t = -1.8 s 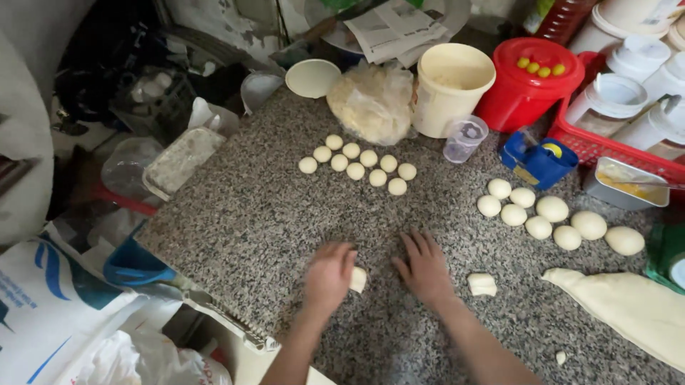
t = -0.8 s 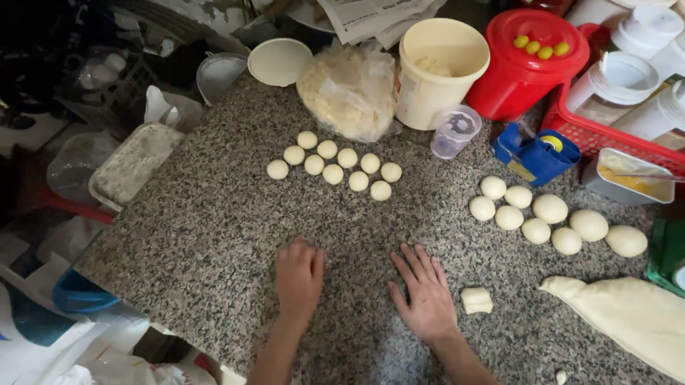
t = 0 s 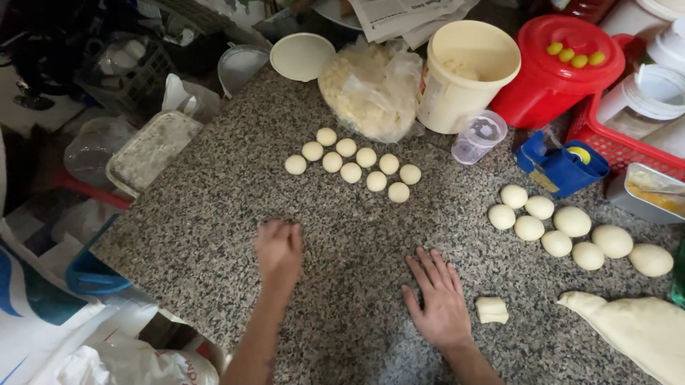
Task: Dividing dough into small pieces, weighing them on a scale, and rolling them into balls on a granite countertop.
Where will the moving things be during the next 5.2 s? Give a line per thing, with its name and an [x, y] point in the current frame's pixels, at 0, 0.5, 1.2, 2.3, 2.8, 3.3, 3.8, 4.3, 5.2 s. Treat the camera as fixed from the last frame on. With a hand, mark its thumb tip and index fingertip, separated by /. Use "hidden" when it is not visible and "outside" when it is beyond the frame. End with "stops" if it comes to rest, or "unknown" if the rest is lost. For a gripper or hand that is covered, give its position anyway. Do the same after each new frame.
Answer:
small dough piece: hidden hidden [297, 283] hidden hidden hidden hidden [296, 301] [287, 291]
left hand: [299, 225]/[296, 232] [297, 230]/[295, 241] [311, 276]/[305, 279] [311, 249]/[306, 256] [320, 264]/[312, 272] [323, 282]/[316, 288] [327, 301]/[318, 304] [309, 294]/[307, 296] [312, 304]/[305, 308]

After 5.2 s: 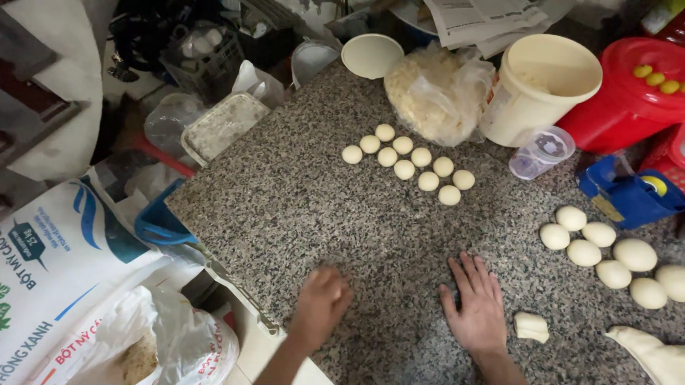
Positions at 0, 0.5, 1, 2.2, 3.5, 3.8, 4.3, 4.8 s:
small dough piece: [328, 272] [324, 266] [330, 270] [333, 296] [333, 274] [373, 178] [374, 167] [374, 168]
left hand: [350, 289]/[342, 292] [339, 259]/[330, 260] [343, 257]/[337, 258] [345, 284]/[338, 280] [340, 286]/[335, 249] [375, 190]/[376, 156] [377, 176]/[378, 145] [366, 226]/[363, 196]

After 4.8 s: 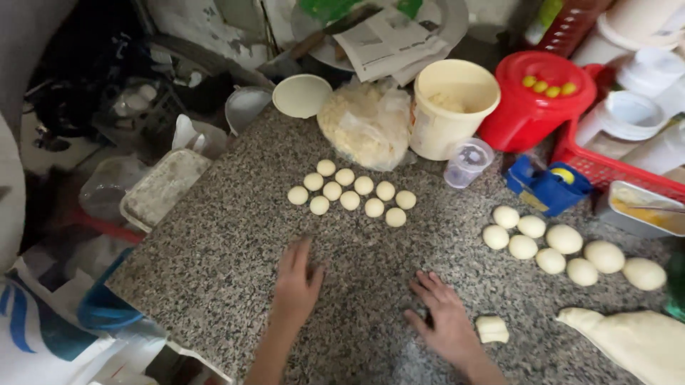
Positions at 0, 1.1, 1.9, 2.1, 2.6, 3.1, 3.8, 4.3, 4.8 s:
small dough piece: [492, 329] [350, 327] [327, 310] [322, 307] hidden hidden hidden hidden [309, 305]
left hand: [319, 266]/[310, 237] [323, 324]/[318, 305] [364, 301]/[351, 311] [335, 302]/[322, 307] [334, 284]/[323, 288] [329, 272]/[322, 279] [351, 334]/[343, 333] [341, 319]/[331, 323] [321, 300]/[312, 299]
right hand: [408, 314]/[413, 284] [355, 321]/[358, 311] [431, 306]/[444, 276] stops

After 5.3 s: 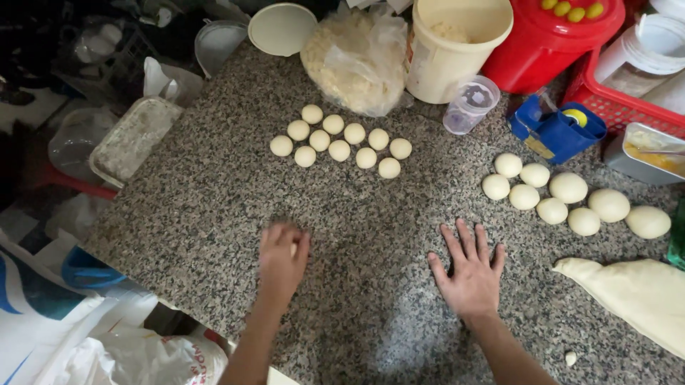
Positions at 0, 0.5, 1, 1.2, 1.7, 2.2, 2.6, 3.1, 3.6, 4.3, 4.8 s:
small dough piece: [293, 250] hidden hidden hidden [305, 275] [289, 256] [288, 264] [287, 254] [294, 270] [306, 293] [284, 277]
left hand: [306, 234]/[301, 238] [315, 225]/[309, 233] [319, 235]/[312, 244] [330, 280]/[323, 281] [319, 268]/[312, 269] [299, 244]/[295, 245] [301, 254]/[293, 254] [296, 238]/[295, 244] [306, 237]/[301, 246] [321, 285]/[313, 288] [301, 265]/[291, 268]

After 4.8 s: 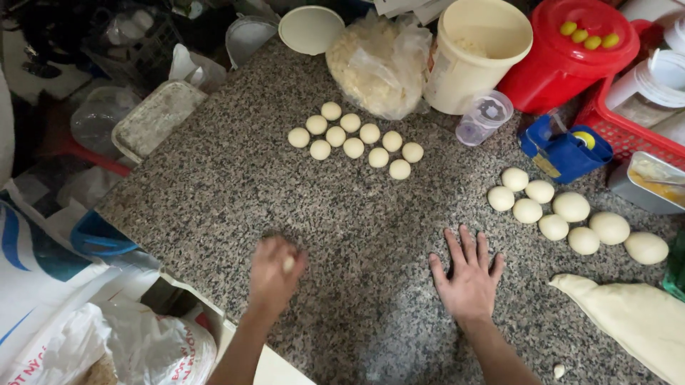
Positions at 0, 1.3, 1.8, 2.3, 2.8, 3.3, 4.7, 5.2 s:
small dough piece: [288, 264] [284, 278] [297, 295] [310, 249] [340, 163] [342, 162] [313, 149] [313, 149]
pale blue plastic dough scraper: hidden hidden hidden hidden hidden hidden outside [491, 342]
left hand: [306, 255]/[296, 256] [298, 265]/[289, 265] [320, 291]/[307, 286] [321, 255]/[314, 221] [347, 168]/[345, 138] [355, 177]/[347, 144] outside/[488, 383] [487, 350]/[472, 318]
right hand: [431, 257]/[450, 231] [431, 256]/[450, 230] [431, 255]/[449, 229] [429, 253]/[448, 229] [429, 257]/[448, 227] [432, 253]/[450, 229] outside outside

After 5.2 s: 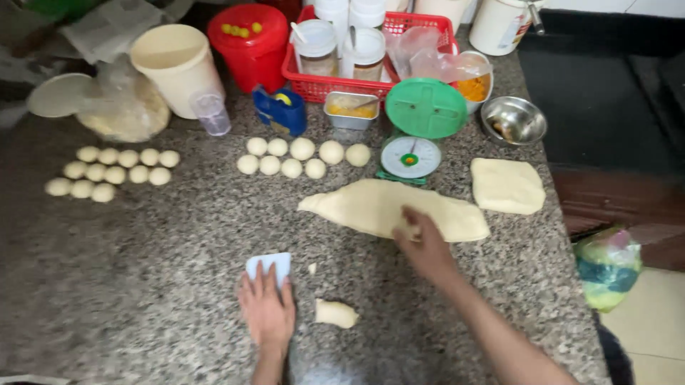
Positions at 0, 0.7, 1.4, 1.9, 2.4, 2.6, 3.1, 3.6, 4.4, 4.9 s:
oblong dough chunk: [336, 313] [336, 313] [336, 313] [336, 313] [336, 313] [336, 313] [336, 313] [332, 316] [319, 303] [315, 301]
pale blue plastic dough scraper: [269, 274] [273, 262] [273, 262] [273, 262] [273, 262] [273, 262] [273, 262] [269, 292] [296, 302] [331, 297]
left hand: [287, 283]/[272, 265] [292, 279]/[269, 265] [291, 275]/[266, 264] [290, 276]/[267, 263] [289, 275]/[266, 263] [290, 275]/[266, 264] [293, 274]/[263, 259] [288, 302]/[230, 291] [288, 317]/[285, 304] [325, 322]/[321, 305]
right hand: [397, 234]/[406, 211] [440, 116]/[450, 97] [446, 111]/[456, 95] [448, 108]/[456, 94] [449, 105]/[455, 93] [450, 105]/[456, 95] [457, 115]/[462, 107] [349, 321]/[345, 277] [337, 315]/[335, 298] [342, 312]/[333, 300]

